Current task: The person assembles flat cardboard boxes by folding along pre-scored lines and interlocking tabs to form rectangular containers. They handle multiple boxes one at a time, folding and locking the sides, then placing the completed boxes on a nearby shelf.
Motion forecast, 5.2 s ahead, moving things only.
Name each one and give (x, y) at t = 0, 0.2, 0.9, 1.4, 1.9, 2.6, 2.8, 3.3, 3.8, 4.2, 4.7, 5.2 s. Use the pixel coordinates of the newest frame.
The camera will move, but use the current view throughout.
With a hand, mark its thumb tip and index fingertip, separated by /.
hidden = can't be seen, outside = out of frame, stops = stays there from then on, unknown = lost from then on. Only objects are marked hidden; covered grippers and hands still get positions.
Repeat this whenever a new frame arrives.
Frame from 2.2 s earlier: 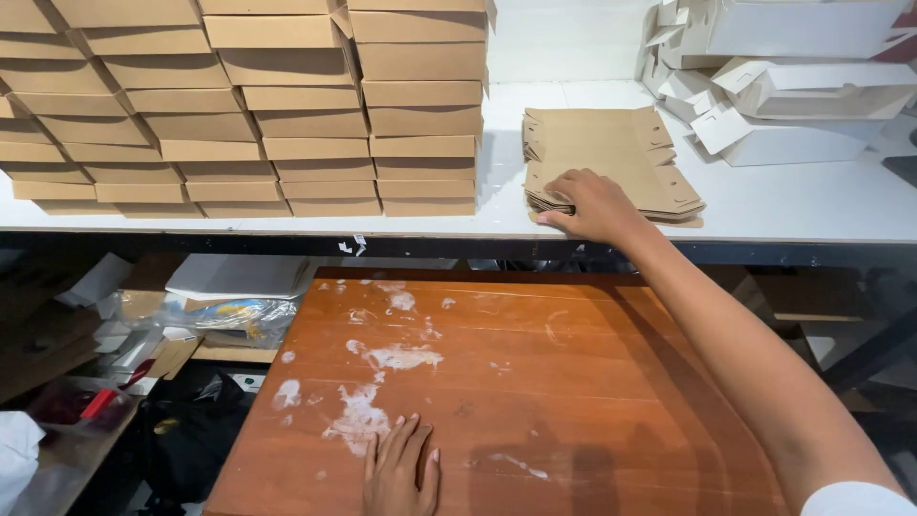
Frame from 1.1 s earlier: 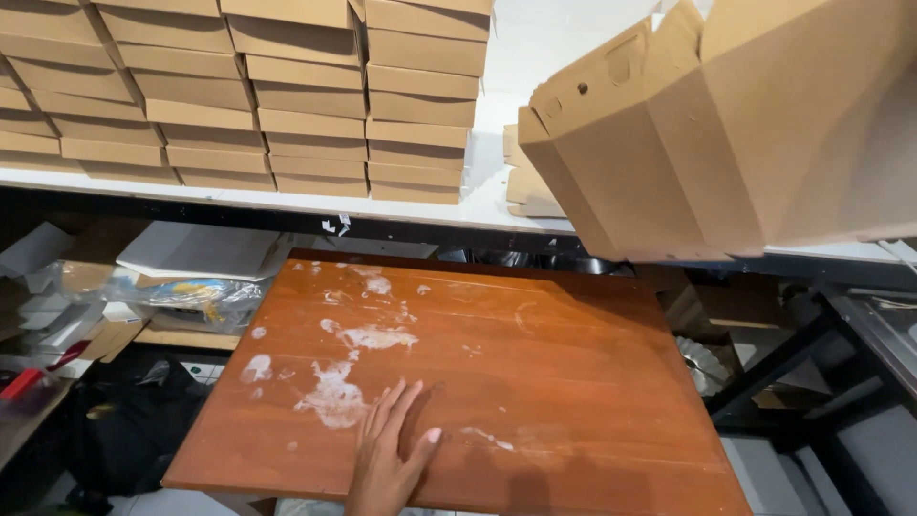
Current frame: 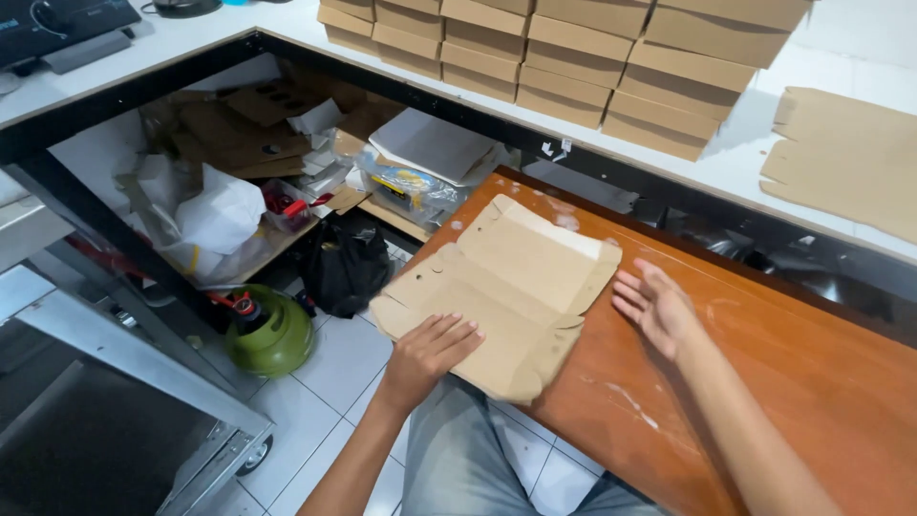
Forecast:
stack of flat brown cardboard box blanks: (502, 294) (494, 286) (506, 249) (491, 275) stops
single brown cardboard box blank: hidden hidden hidden (527, 250) (768, 472) (770, 487) (787, 489) (797, 476) (726, 439) (725, 443) (727, 450) (732, 470)
left hand: (473, 348)/(485, 338) (477, 343)/(486, 333) (448, 318)/(468, 294) (429, 291)/(442, 289) (606, 371)/(580, 321) (630, 502)/(645, 449) outside (646, 433)/(644, 417) outside/(645, 515) (635, 489)/(655, 473) outside/(686, 489) outside/(660, 491)
right hand: (642, 272)/(636, 259) (571, 340)/(578, 293) (506, 350)/(503, 326) (574, 338)/(562, 332) outside/(640, 501) outside outside outside outside outside/(715, 513) outside outside

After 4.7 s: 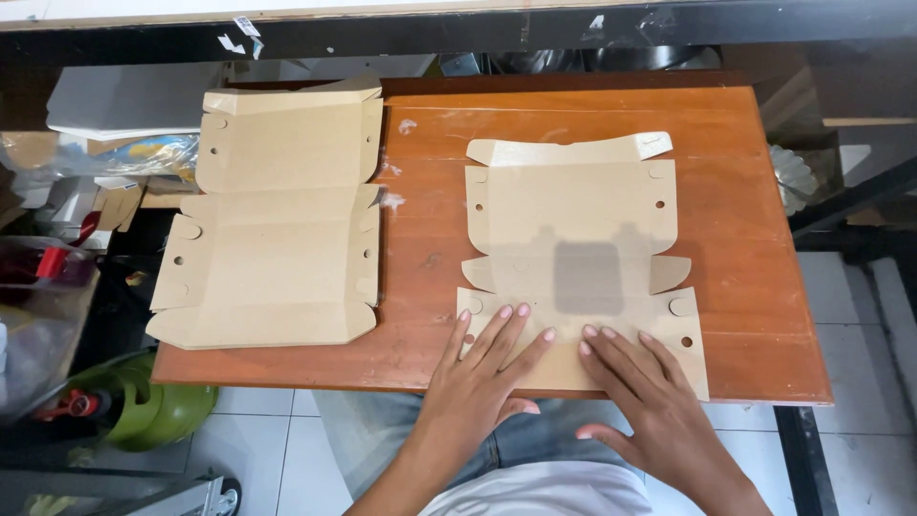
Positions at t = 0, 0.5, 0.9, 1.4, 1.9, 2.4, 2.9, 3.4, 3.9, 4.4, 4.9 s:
single brown cardboard box blank: (576, 269) (585, 287) (588, 262) (595, 251) (602, 246) (593, 249) (588, 242) (577, 290) (581, 302) (568, 300) (565, 299)
left hand: (533, 406)/(550, 332) (512, 414)/(528, 348) (506, 331)/(511, 304) (587, 316)/(594, 257) (596, 296)/(590, 251) (599, 308)/(575, 241) (604, 303)/(584, 223) (520, 380)/(543, 359) (589, 426)/(596, 359) (538, 230)/(546, 170) (564, 220)/(572, 181)
right hand: (575, 424)/(579, 346) (657, 407)/(596, 374) (664, 294)/(641, 289) (630, 248)/(602, 231) (596, 289)/(597, 242) (612, 297)/(618, 242) (605, 289)/(611, 226) (625, 390)/(627, 401) (573, 208)/(589, 138) (575, 205)/(572, 201) (581, 218)/(564, 193)

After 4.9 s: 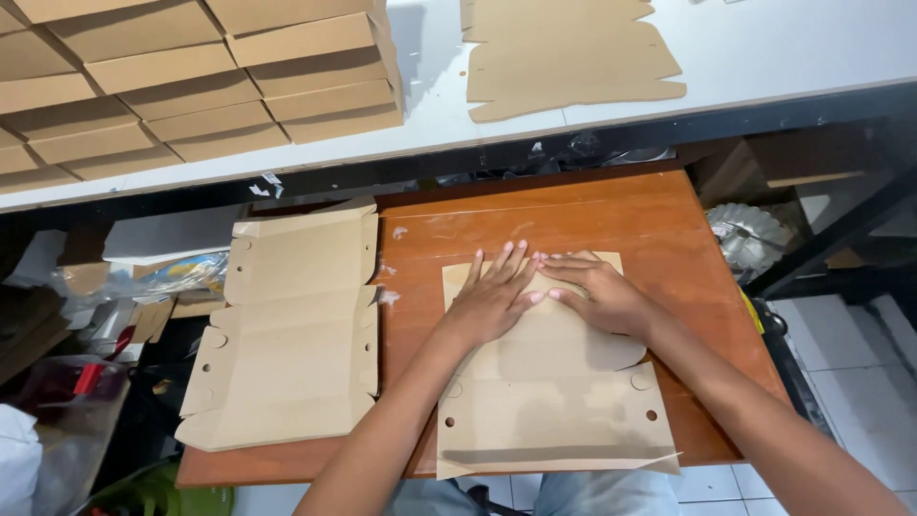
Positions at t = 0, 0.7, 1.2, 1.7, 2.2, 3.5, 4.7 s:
single brown cardboard box blank: (549, 361) (565, 361) (541, 391) (547, 406) (544, 389) (557, 391) (544, 411)
left hand: (538, 292)/(541, 258) (497, 281)/(500, 265) (474, 326)/(473, 321) (491, 416)/(527, 366) (525, 444)/(532, 359) (572, 430)/(563, 335) (475, 502)/(479, 503)
right hand: (552, 289)/(536, 269) (539, 275)/(530, 256) (557, 322)/(569, 323) (562, 417)/(591, 428) (569, 410)/(578, 423) (570, 403)/(573, 336) (575, 380)/(530, 340)

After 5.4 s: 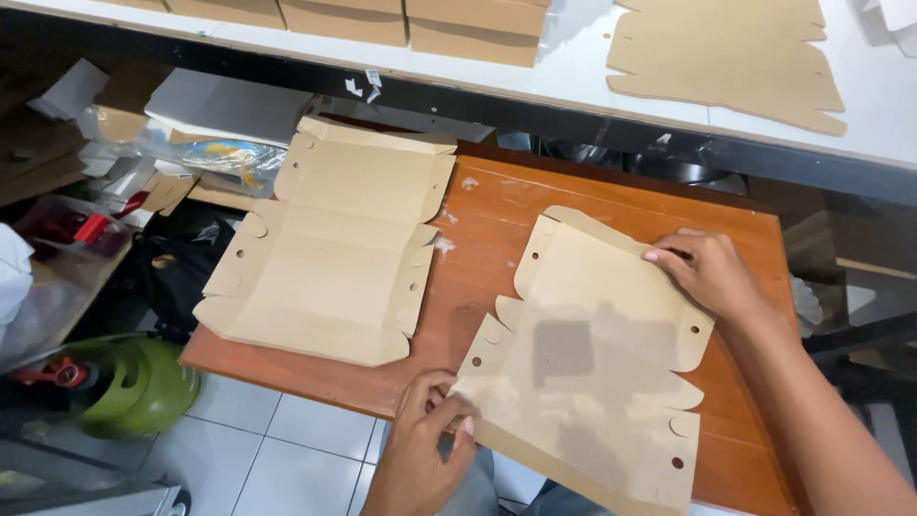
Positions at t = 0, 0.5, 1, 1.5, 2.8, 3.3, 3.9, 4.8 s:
single brown cardboard box blank: (595, 351) (596, 344) (612, 311) (625, 335) (609, 321) (610, 332) stops
left hand: (470, 421)/(471, 419) (492, 414)/(486, 404) (490, 430)/(537, 409) (493, 382)/(484, 345) (564, 436)/(534, 361) (501, 357)/(511, 329) (524, 349)/(535, 306) (551, 358)/(541, 311)
right hand: (647, 253)/(646, 248) (632, 253)/(600, 231) (546, 420)/(537, 363) (543, 440)/(520, 413) (521, 363)/(525, 316) (523, 375)/(527, 322) (527, 384)/(528, 342) (546, 329)/(534, 291)

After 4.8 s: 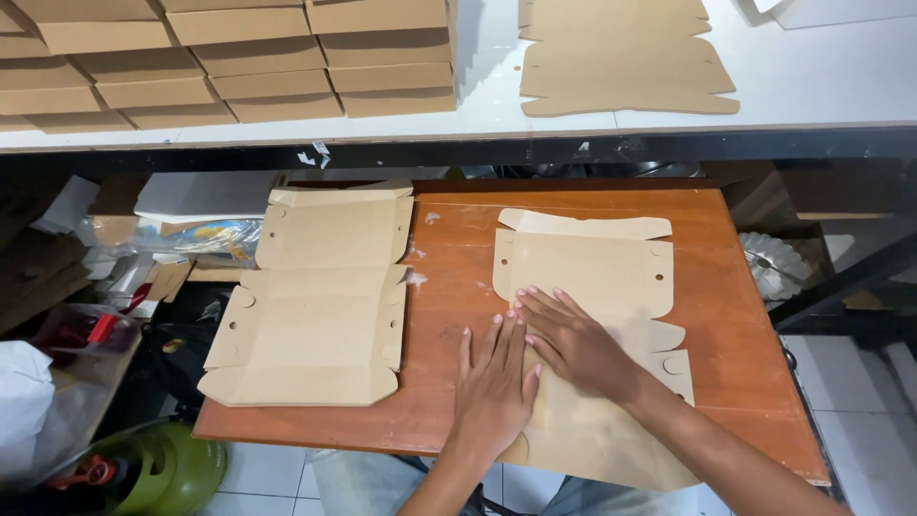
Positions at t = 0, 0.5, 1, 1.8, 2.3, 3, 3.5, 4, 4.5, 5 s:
single brown cardboard box blank: (590, 337) (591, 349) (586, 350) (574, 345) (566, 344) (564, 347) (566, 353) (576, 351) (570, 350) (566, 360)
left hand: (539, 367)/(522, 324) (521, 323)/(498, 289) (535, 339)/(511, 298) (518, 327)/(504, 292) (488, 264)/(489, 233) (503, 265)/(495, 237) (504, 270)/(492, 243) (521, 258)/(498, 237) (575, 277)/(580, 245) (568, 270)/(591, 252)
right hand: (529, 340)/(511, 306) (525, 356)/(508, 324) (508, 302)/(495, 273) (494, 280)/(484, 253) (496, 288)/(486, 258) (558, 257)/(569, 223) (586, 264)/(587, 236) (581, 260)/(574, 245) (607, 262)/(611, 219) (583, 290)/(579, 260)

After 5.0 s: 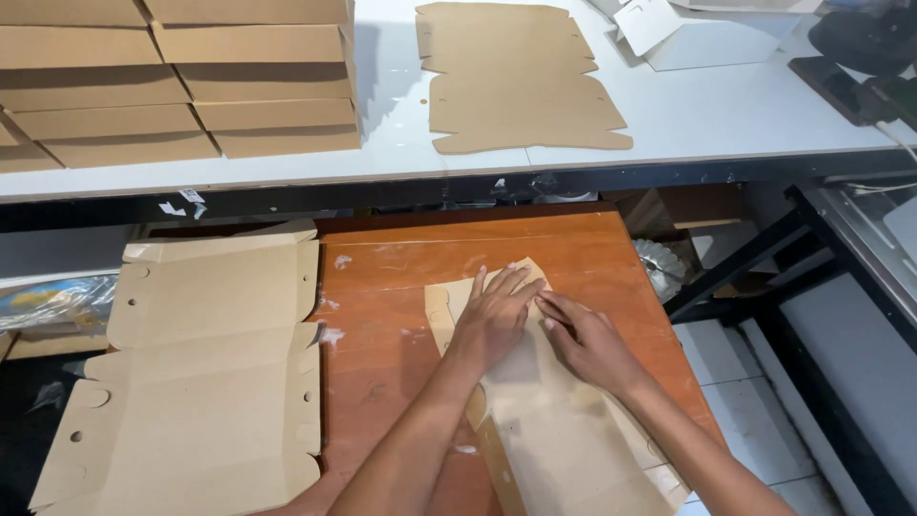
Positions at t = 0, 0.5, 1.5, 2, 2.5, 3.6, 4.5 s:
single brown cardboard box blank: (537, 394) (536, 391) (547, 393) (528, 396) (519, 393) (506, 387) (516, 374)
left hand: (527, 303)/(545, 282) (535, 305)/(533, 287) (539, 311)/(535, 283) (562, 350)/(574, 329) (564, 346)/(571, 324) (547, 374)/(547, 387) (549, 359)/(547, 360)
right hand: (547, 323)/(537, 292) (545, 308)/(533, 279) (591, 378)/(595, 325) (561, 397)/(550, 364) (564, 407)/(569, 357) (572, 439)/(602, 441) (634, 455)/(651, 417)

